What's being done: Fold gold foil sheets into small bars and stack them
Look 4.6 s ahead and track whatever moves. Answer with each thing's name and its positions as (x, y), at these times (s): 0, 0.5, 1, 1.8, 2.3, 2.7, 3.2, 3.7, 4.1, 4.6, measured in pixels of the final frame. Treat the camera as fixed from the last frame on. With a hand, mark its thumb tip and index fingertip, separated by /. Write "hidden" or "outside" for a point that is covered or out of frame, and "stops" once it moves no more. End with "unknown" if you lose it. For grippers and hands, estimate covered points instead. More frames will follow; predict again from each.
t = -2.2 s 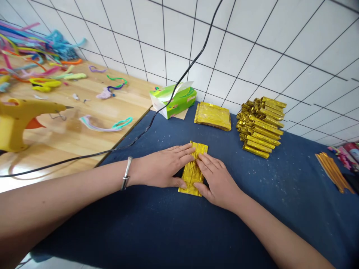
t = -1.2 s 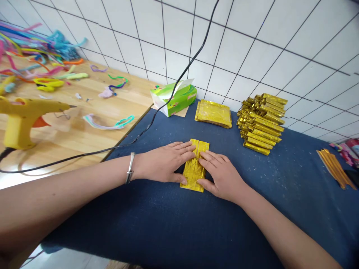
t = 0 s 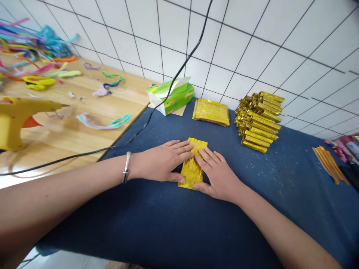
right hand: (193, 187)/(196, 156) (196, 187)/(196, 158) (197, 185)/(197, 156) (203, 177)/(200, 156) (203, 184)/(198, 176) (204, 182)/(201, 177) (204, 180)/(204, 177) (205, 180)/(204, 174) (204, 180)/(204, 174) (205, 175)/(202, 163)

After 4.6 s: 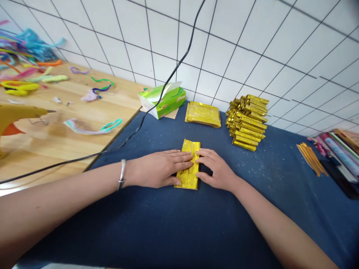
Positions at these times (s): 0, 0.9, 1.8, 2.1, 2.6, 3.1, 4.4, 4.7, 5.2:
folded gold foil sheet: (188, 164) (188, 165) (189, 165) (186, 165) (188, 162) (191, 162) (189, 158) stops
left hand: (181, 184)/(197, 165) (182, 183)/(196, 166) (185, 179)/(194, 168) (186, 180)/(190, 167) (181, 167)/(190, 164) (178, 158)/(185, 155) (180, 171)/(191, 167) (181, 172)/(192, 166) (180, 169)/(192, 161)
right hand: (198, 174)/(195, 163) (197, 171)/(195, 154) (197, 172)/(196, 153) (189, 185)/(189, 169) (203, 172)/(193, 162) (204, 170)/(195, 162) (208, 160)/(203, 155) (209, 156)/(204, 152) (208, 159)/(201, 151)

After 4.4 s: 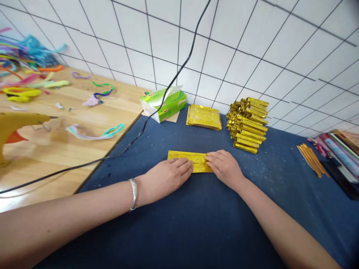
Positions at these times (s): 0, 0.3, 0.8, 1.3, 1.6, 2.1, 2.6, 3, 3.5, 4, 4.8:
folded gold foil sheet: (192, 162) (192, 161) (192, 161) (191, 161) (190, 160) (190, 160) (190, 160) (191, 160) (191, 159) (191, 159) (198, 167)
left hand: (183, 175)/(194, 171) (184, 177)/(194, 170) (183, 173)/(195, 165) (180, 170)/(193, 161) (177, 167)/(190, 159) (177, 164)/(187, 151) (181, 165)/(187, 154) (182, 166)/(193, 162) (185, 173)/(196, 168) (182, 171)/(197, 166) (185, 177)/(198, 175)
right hand: (210, 164)/(206, 159) (211, 160)/(207, 156) (210, 162)/(204, 155) (200, 183)/(195, 159) (200, 181)/(195, 159) (201, 178)/(196, 157) (203, 173)/(196, 158) (204, 173)/(197, 159) (201, 176)/(195, 158) (202, 174)/(198, 157) (209, 164)/(206, 158)

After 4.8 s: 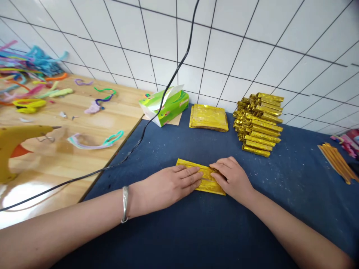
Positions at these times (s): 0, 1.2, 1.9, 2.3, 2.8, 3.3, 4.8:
folded gold foil sheet: (202, 177) (199, 177) (196, 176) (196, 176) (196, 175) (194, 175) (199, 176)
left hand: (187, 190)/(202, 186) (184, 180)/(197, 177) (181, 174)/(189, 172) (181, 171)/(188, 174) (180, 169)/(186, 170) (178, 178)/(186, 169) (183, 185)/(182, 186)
right hand: (215, 173)/(211, 166) (210, 188)/(207, 178) (211, 184)/(207, 177) (211, 186)/(203, 182) (211, 187)/(202, 183) (209, 189)/(202, 181) (218, 173)/(218, 172)

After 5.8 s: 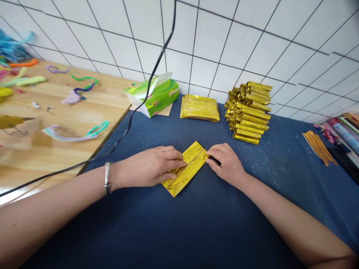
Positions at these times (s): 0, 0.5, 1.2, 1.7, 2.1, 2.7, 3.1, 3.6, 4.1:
left hand: (176, 175)/(189, 166) (175, 174)/(192, 162) (170, 172)/(189, 160) (174, 175)/(189, 157) unknown
right hand: (208, 160)/(206, 155) (202, 175)/(196, 167) (203, 175)/(196, 167) (203, 175)/(196, 167) (205, 168)/(199, 163) (207, 162)/(201, 158) (206, 163)/(200, 158) (205, 165)/(200, 158) (205, 166)/(200, 158)

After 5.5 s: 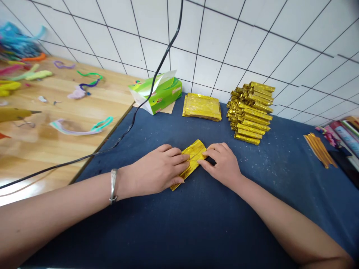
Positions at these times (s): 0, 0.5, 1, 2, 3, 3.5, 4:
left hand: (185, 179)/(189, 168) (184, 181)/(190, 168) (182, 182)/(189, 168) (182, 183)/(188, 169) (162, 200)/(175, 184) (156, 168)/(157, 164) (155, 174)/(173, 168)
right hand: (201, 161)/(204, 156) (207, 154)/(207, 150) (195, 188)/(188, 176) (193, 161)/(184, 150) (191, 164)/(183, 151) stops

